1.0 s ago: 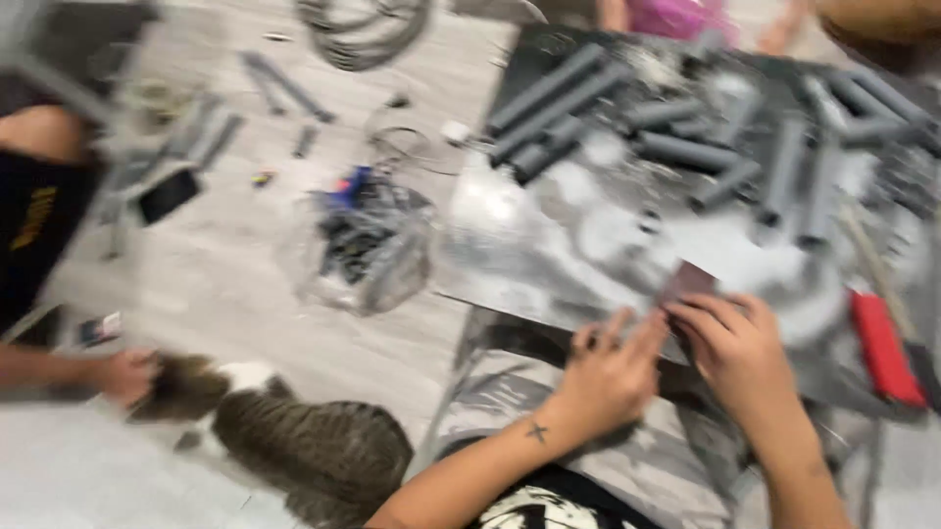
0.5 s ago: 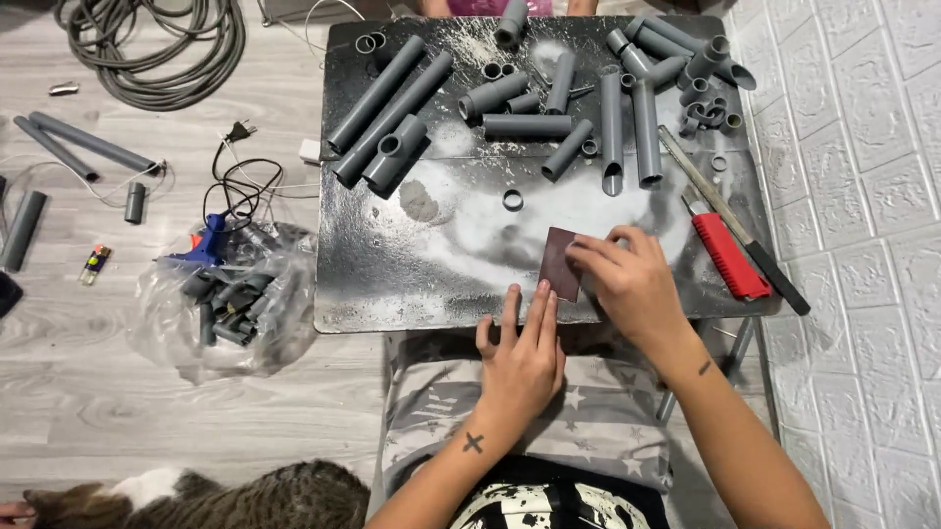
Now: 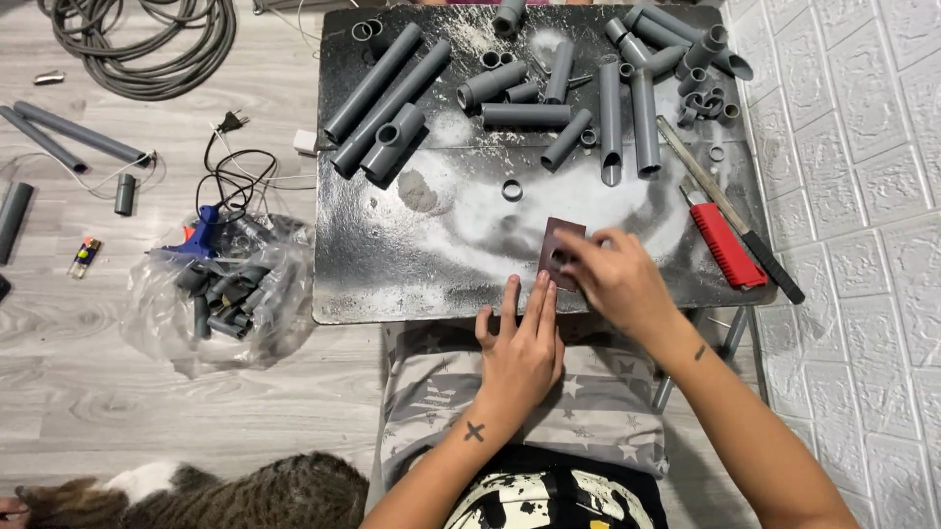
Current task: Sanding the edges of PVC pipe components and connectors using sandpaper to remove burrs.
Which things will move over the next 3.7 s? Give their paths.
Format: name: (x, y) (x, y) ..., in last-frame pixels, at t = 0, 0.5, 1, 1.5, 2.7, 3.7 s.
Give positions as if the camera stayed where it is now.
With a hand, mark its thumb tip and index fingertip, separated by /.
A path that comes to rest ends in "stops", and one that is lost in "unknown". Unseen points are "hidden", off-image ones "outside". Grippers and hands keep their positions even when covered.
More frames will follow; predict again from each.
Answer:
small gray PVC ring: (563, 257) (580, 254) (563, 264) (562, 247) (625, 240) (644, 263)
large maroon sanding belt: hidden hidden hidden hidden outside (302, 99)
left hand: (551, 323)/(554, 281) (551, 327)/(556, 284) (553, 326)/(556, 284) (550, 328)/(553, 282) outside outside
right hand: (568, 261)/(561, 234) (581, 251)/(575, 240) (568, 271)/(551, 267) (570, 250)/(548, 246) (630, 257)/(622, 228) (453, 297)/(424, 278)

